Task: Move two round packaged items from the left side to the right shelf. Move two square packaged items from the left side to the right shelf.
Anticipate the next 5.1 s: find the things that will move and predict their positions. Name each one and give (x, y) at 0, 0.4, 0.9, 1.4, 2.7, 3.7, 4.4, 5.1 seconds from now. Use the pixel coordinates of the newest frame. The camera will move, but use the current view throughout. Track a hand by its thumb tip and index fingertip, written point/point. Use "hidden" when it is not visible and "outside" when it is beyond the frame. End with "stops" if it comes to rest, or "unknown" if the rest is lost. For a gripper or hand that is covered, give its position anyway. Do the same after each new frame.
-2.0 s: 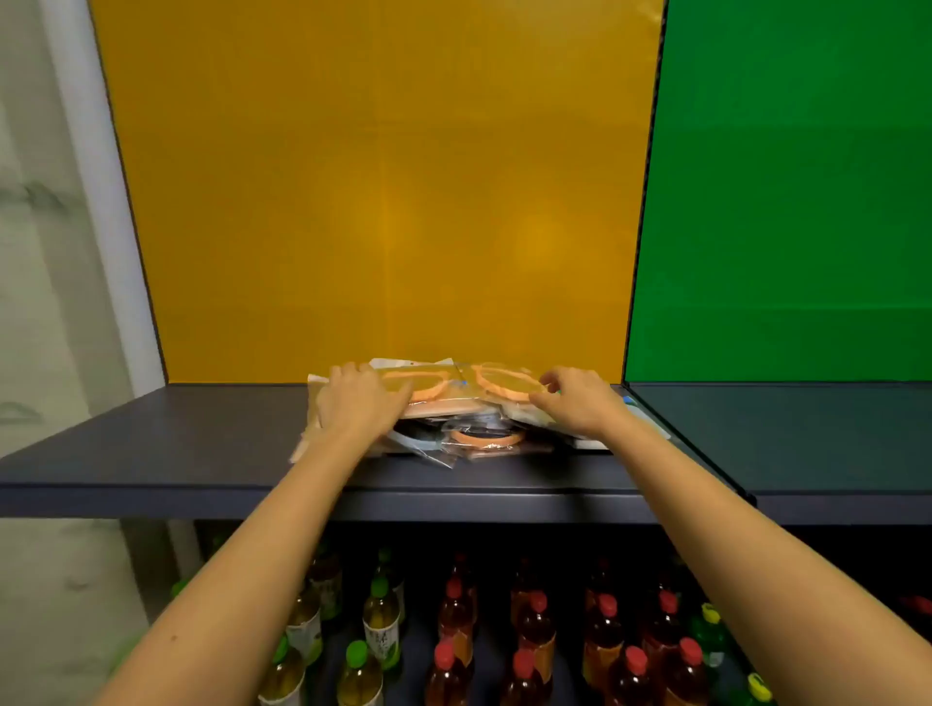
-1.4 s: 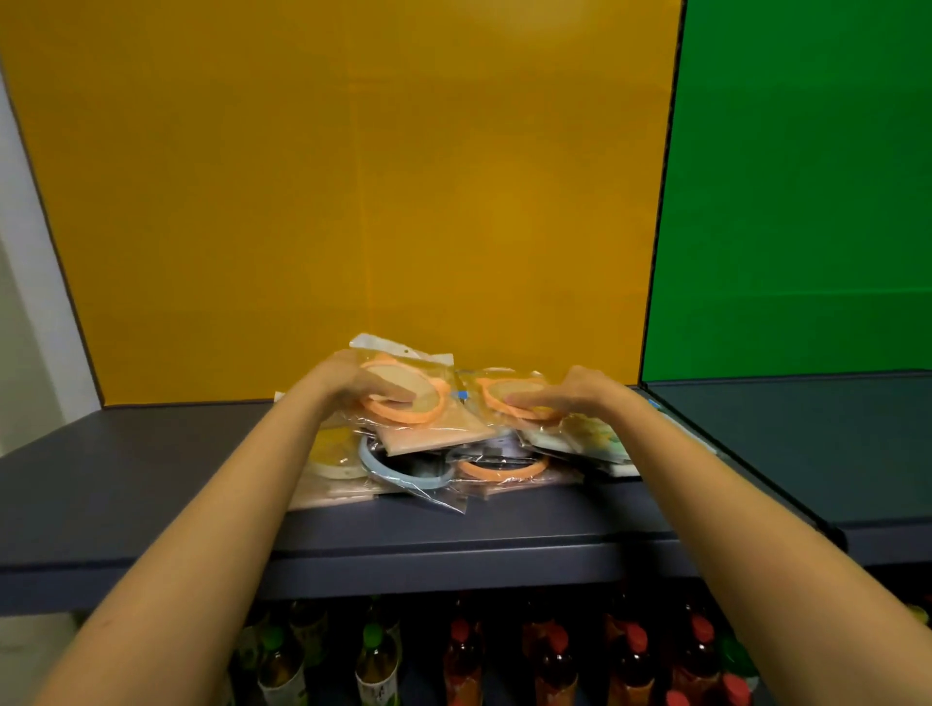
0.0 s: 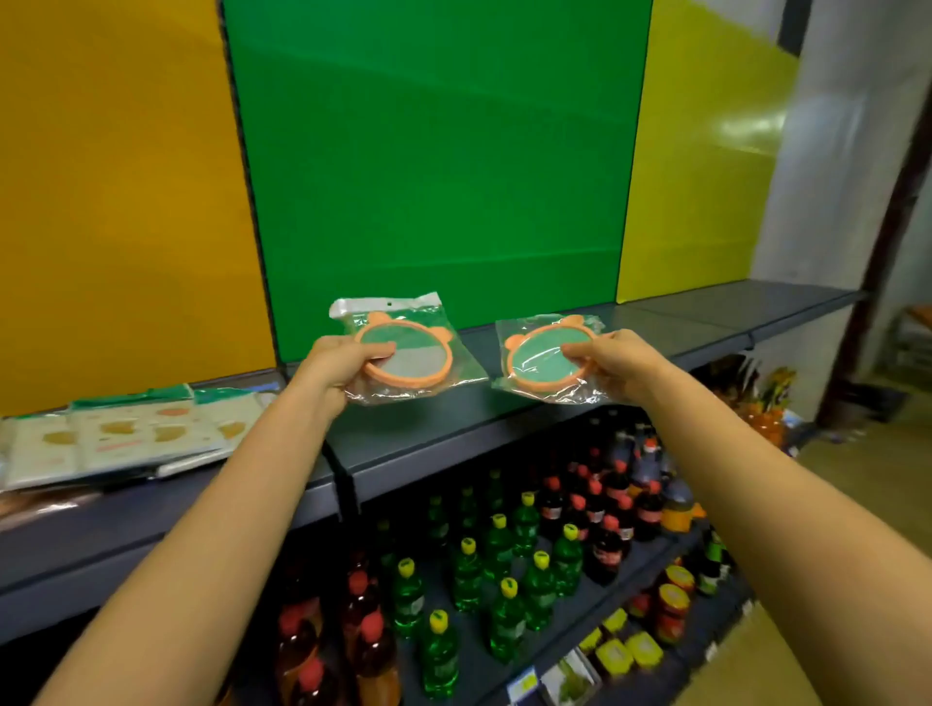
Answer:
orange round mirror in clear bag: (403, 354) (533, 357) (581, 340) (583, 344) hidden hidden hidden (598, 334)
orange round mirror in clear bag: (552, 357) (663, 348) (676, 317) (658, 321) hidden hidden hidden hidden
white footprint pattern package: hidden hidden hidden hidden (347, 384) (104, 428) (100, 414) (164, 382)
left hand: (396, 352)/(387, 354) (534, 352)/(528, 352) (588, 332)/(585, 332) (596, 339)/(564, 332) (376, 479)/(331, 514) outside outside outside
right hand: (557, 355)/(571, 358) (666, 349)/(679, 354) (680, 314)/(682, 319) (660, 323)/(666, 322) (425, 411)/(392, 398) (42, 456)/(141, 416) (101, 410)/(172, 370) (177, 380)/(241, 350)

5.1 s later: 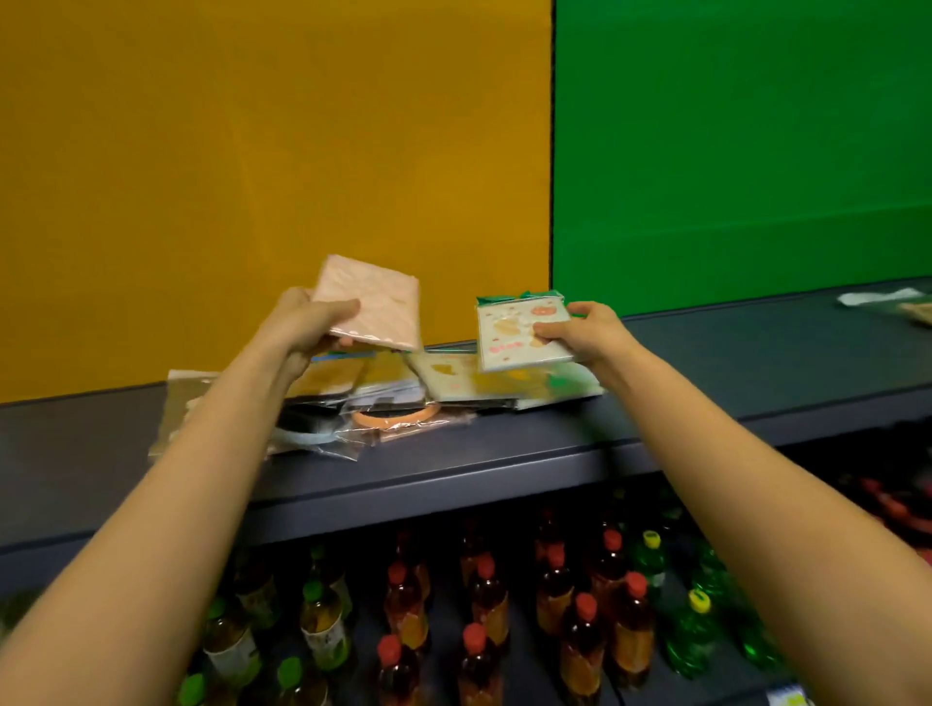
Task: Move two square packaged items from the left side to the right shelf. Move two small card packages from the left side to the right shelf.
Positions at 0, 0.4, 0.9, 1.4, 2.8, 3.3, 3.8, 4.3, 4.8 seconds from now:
pink square package: (370, 303) (596, 301) (798, 339) (798, 347) stops
white footprint pattern package: (521, 332) (739, 331) outside (928, 339) (866, 342) stops
white footprint pattern package: (466, 377) (466, 377) (466, 377) (466, 377) (466, 377) (466, 377) (466, 373) (448, 374) (512, 327)
white footprint pattern package: (550, 383) (550, 383) (550, 383) (550, 383) (550, 383) (532, 375) (515, 366) (544, 333) (621, 338)
left hand: (359, 308)/(356, 302) (588, 303)/(582, 296) (798, 345)/(770, 346) (801, 342)/(730, 344) (672, 428)/(628, 434) (488, 451)/(443, 452) (492, 352)/(420, 368) (491, 377)/(409, 365) (525, 332)/(508, 338)
right hand: (530, 332)/(562, 310) (740, 330)/(772, 311) outside (931, 335)/outside (690, 372)/(669, 374) (544, 369)/(561, 362) (515, 383)/(518, 353) (558, 323)/(573, 299) (635, 333)/(655, 317)

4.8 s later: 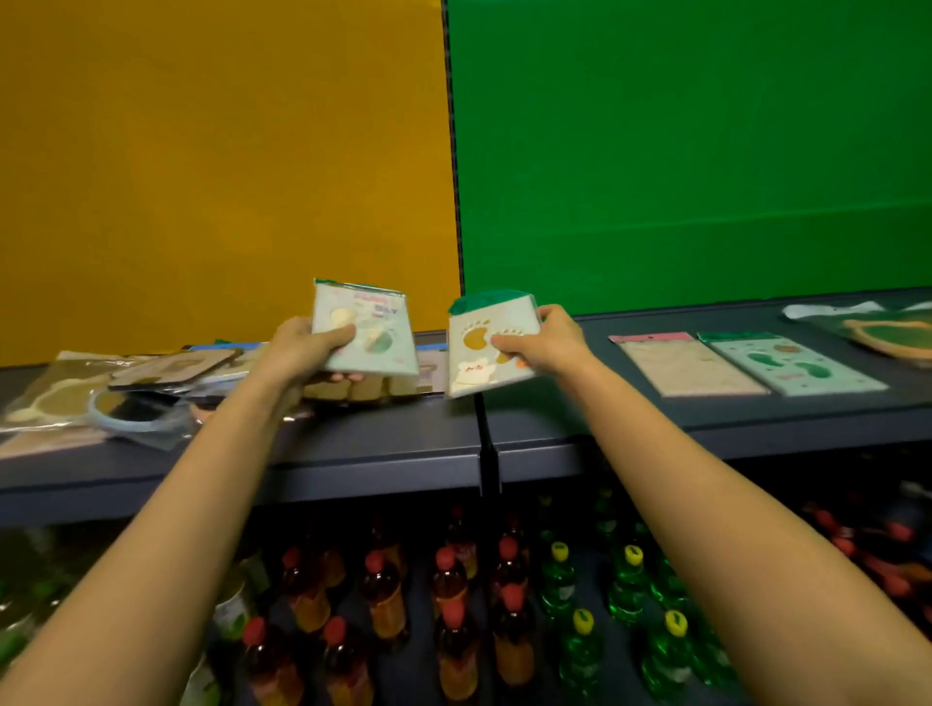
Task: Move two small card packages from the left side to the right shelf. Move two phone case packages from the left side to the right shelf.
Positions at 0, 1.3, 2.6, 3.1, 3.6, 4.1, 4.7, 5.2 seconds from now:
white footprint pattern package: (364, 328) (752, 361) stops
cartoon phone case package: (439, 376) (439, 376) (409, 371) (509, 335) (566, 375) hidden hidden hidden
cartoon phone case package: hidden (435, 367) (321, 375) (332, 361) (513, 319) (573, 369) stops
left hand: (355, 335)/(352, 338) (754, 343)/(700, 346) (353, 375)/(284, 363) (358, 397)/(302, 382) (495, 319)/(490, 323) (549, 354)/(503, 348) (280, 368)/(265, 364) (168, 348)/(128, 371)
right hand: (488, 341)/(528, 323) (773, 313)/(767, 306) (376, 386)/(439, 360) (502, 332)/(546, 317) (585, 335)/(620, 328) (601, 335)/(606, 326) (362, 362)/(401, 380) (298, 395)/(380, 357)

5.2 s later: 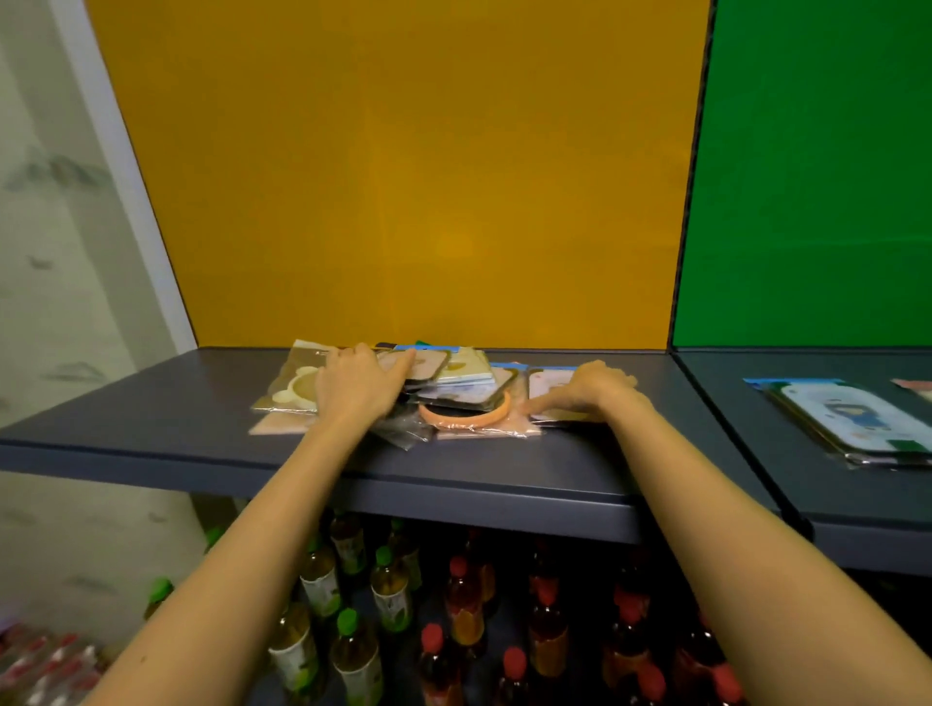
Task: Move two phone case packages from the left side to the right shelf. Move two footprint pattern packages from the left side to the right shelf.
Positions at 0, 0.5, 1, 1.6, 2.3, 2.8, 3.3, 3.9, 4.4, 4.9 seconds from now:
cartoon phone case package: (556, 393) (565, 389) (660, 354) (846, 410) hidden hidden hidden hidden hidden hidden
cartoon phone case package: (412, 364) (425, 365) (457, 314) (784, 365) (864, 409) stops
white footprint pattern package: (463, 364) (463, 364) (463, 364) (463, 364) (463, 364) (463, 364) (433, 362) (501, 324) (563, 347) (597, 357)
white footprint pattern package: hidden hidden hidden hidden hidden hidden hidden (430, 367) (457, 364) (458, 331)
left hand: (408, 347)/(365, 365) (460, 366)/(388, 349) (474, 315)/(448, 300) (778, 366)/(755, 365) (723, 362)/(690, 358) (388, 343)/(380, 347) (343, 343)/(337, 342) (439, 354)/(408, 362) (493, 372)/(432, 345) (469, 336)/(465, 328)
right hand: (519, 409)/(592, 375) (544, 408)/(599, 380) (659, 352)/(678, 356) (883, 398)/(915, 400) (830, 365)/(812, 350) (514, 360)/(527, 368) (397, 365)/(475, 366) (513, 319)/(523, 329) (560, 337)/(590, 347) (608, 355)/(623, 360)

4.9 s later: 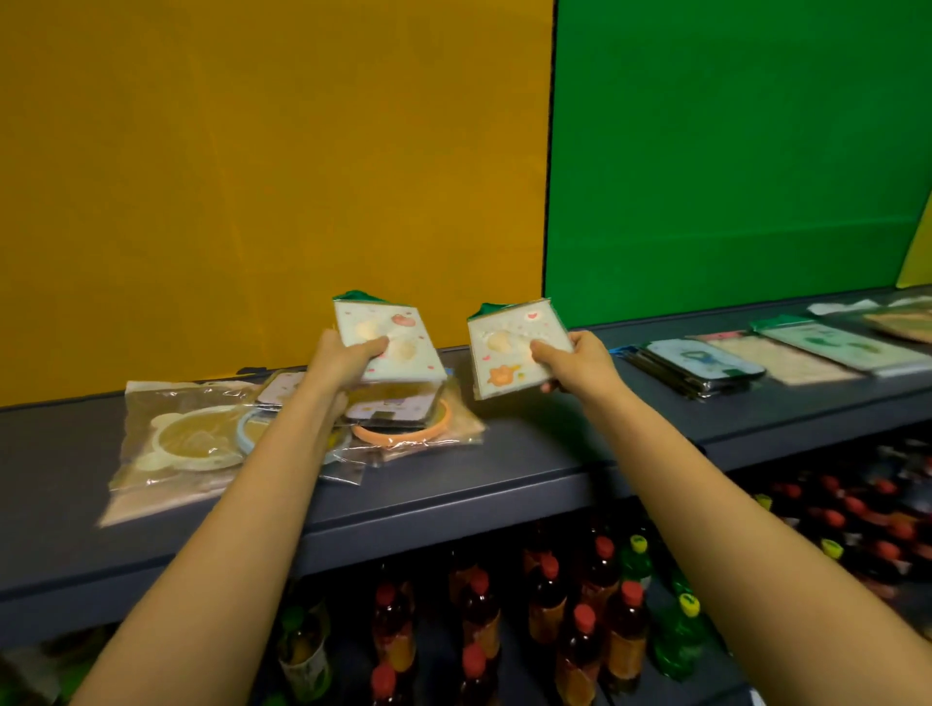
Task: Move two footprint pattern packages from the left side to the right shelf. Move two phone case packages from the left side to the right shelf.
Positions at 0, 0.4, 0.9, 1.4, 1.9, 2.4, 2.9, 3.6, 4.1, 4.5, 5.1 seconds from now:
white footprint pattern package: (518, 348) (697, 343) (914, 341) (845, 343) (843, 367) hidden hidden hidden hidden hidden hidden
white footprint pattern package: (387, 341) (561, 324) (766, 332) (803, 310) (834, 336) (826, 333) stops
cartoon phone case package: (395, 403) (395, 403) (395, 403) (395, 403) (395, 403) (395, 403) (395, 403) (384, 402) (385, 390) (418, 363) (456, 356)
cartoon phone case package: (284, 389) (284, 389) (284, 389) (284, 389) (284, 389) (284, 389) (284, 389) (284, 389) (311, 393) (309, 393) (283, 303)
left hand: (387, 345)/(373, 337) (567, 331)/(545, 323) (773, 332)/(743, 328) (791, 307)/(799, 311) (824, 323)/(782, 325) (782, 323)/(745, 336) (615, 458)/(574, 507) (301, 446)/(263, 475) (293, 365)/(252, 405) (340, 395)/(271, 389) (265, 294)/(249, 291)
right hand: (532, 345)/(548, 347) (713, 337)/(745, 341) (929, 336)/outside (862, 335)/(875, 344) (877, 289)/(863, 300) (824, 322)/(790, 315) (647, 412)/(623, 422) (420, 387)/(452, 391) (367, 392)/(410, 376) (422, 350)/(428, 350) (461, 353)/(467, 355)

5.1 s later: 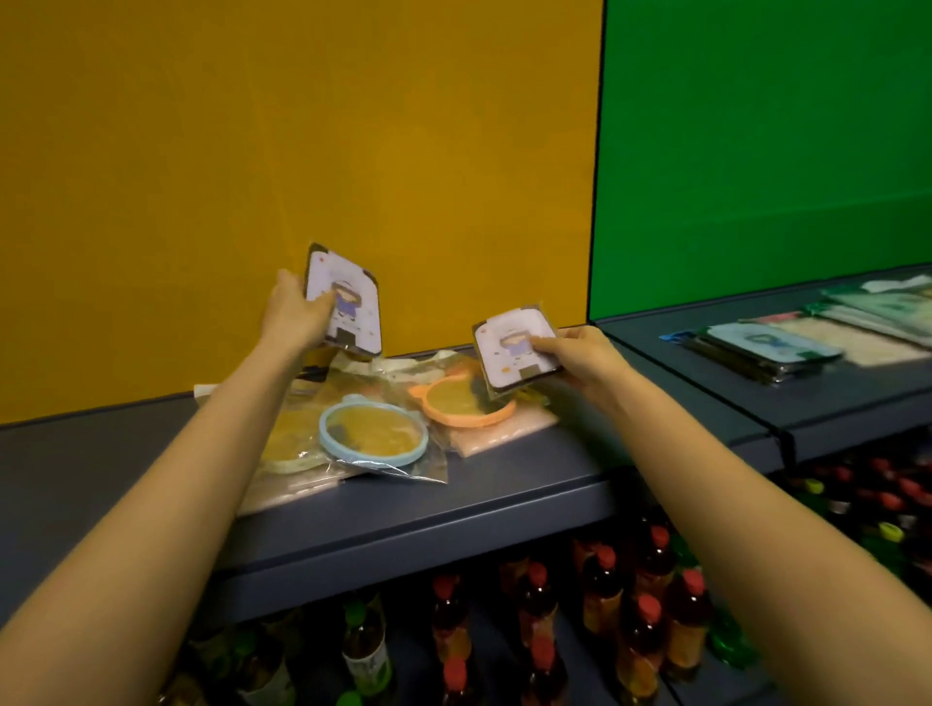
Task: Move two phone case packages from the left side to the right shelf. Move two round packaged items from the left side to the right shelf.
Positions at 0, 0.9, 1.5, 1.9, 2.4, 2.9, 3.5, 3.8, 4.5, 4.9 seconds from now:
cartoon phone case package: (515, 348) (736, 340) hidden hidden hidden hidden hidden hidden hidden hidden
cartoon phone case package: (344, 300) (717, 311) (758, 328) (758, 328) (758, 328) (758, 328) (758, 328) (758, 328) hidden hidden
blue round mirror in clear bag: (373, 432) (373, 432) (373, 432) (373, 432) (373, 432) (383, 434) (366, 395) (424, 348) (761, 298) outside
orange round mirror in clear bag: (467, 400) (467, 400) (467, 400) (466, 399) (465, 397) (488, 388) (509, 376) (562, 355) (879, 318) outside
left hand: (332, 291)/(312, 288) (721, 311)/(710, 320) (735, 310)/(695, 305) (538, 344)/(507, 350) (272, 385)/(253, 402) (403, 418)/(328, 428) (355, 386)/(337, 382) (411, 349)/(403, 348) (739, 298)/(730, 297) (928, 277)/(921, 279)
right hand: (528, 344)/(531, 346) (769, 326)/(778, 336) (771, 288)/(759, 283) (636, 329)/(623, 324) (443, 408)/(486, 365) (451, 413)/(505, 376) (527, 366)/(533, 368) (578, 346)/(582, 347) (909, 310)/outside outside

